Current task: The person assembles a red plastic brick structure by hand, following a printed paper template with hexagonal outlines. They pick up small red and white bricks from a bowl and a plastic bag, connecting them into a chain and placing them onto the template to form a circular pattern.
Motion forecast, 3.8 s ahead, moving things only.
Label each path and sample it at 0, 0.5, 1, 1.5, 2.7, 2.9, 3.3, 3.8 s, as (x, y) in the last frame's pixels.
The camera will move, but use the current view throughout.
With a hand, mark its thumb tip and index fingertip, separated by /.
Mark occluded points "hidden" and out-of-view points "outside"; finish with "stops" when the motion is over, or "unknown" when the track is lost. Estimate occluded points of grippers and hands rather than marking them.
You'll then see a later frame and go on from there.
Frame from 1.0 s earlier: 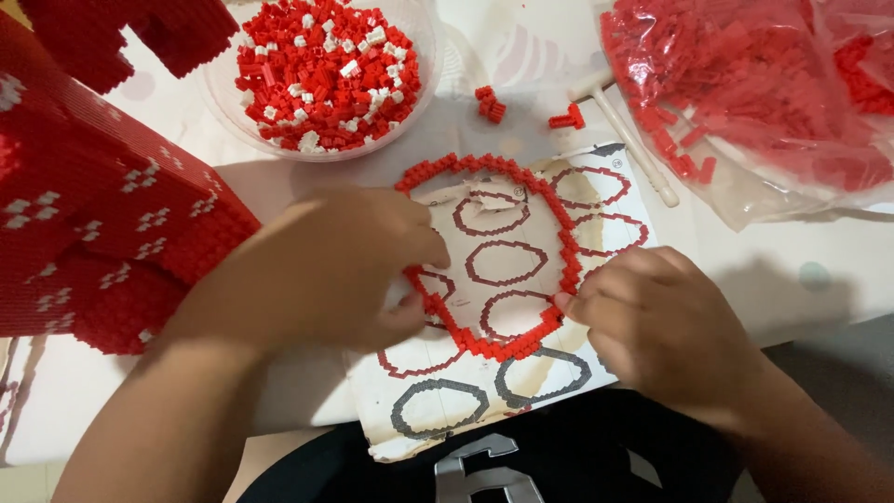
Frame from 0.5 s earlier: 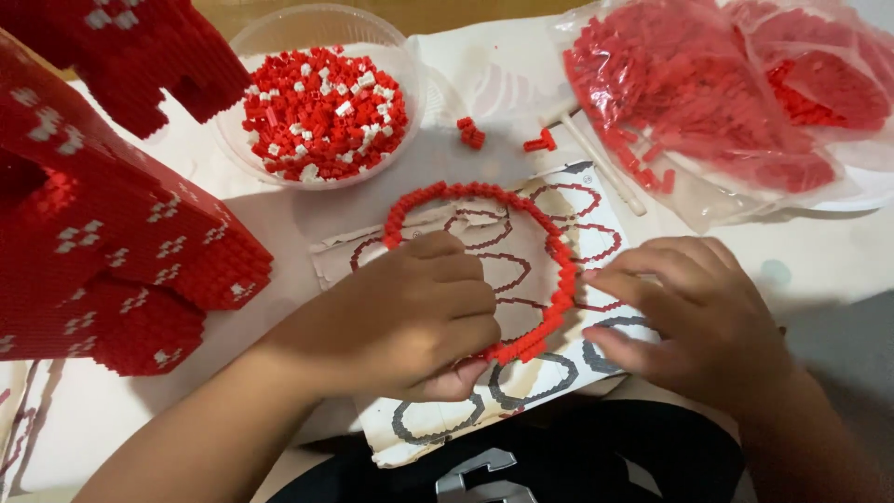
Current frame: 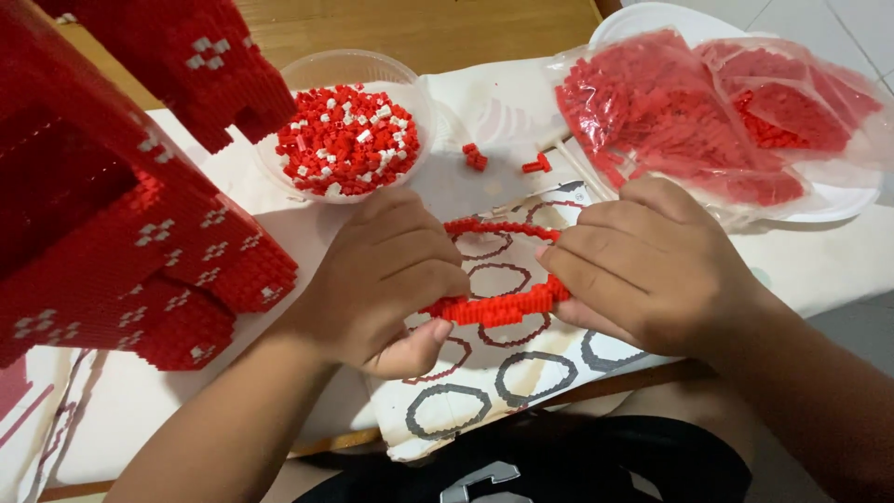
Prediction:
red brick ring: (492, 272) (484, 282) (483, 284) (483, 290) (591, 288) (577, 288) (567, 282) (542, 273)
left hand: (451, 316)/(459, 296) (506, 346)/(472, 307) (491, 340)/(473, 308) (506, 350)/(476, 321) (513, 329)/(523, 282) (505, 324)/(515, 286) (533, 364)/(532, 315) (496, 319)/(509, 292)
right hand: (535, 294)/(549, 255) (529, 321)/(532, 282) (534, 334)/(528, 287) (527, 340)/(525, 302) (556, 300)/(575, 328) (540, 333)/(561, 305) (568, 316)/(562, 324) (657, 228)/(678, 202)

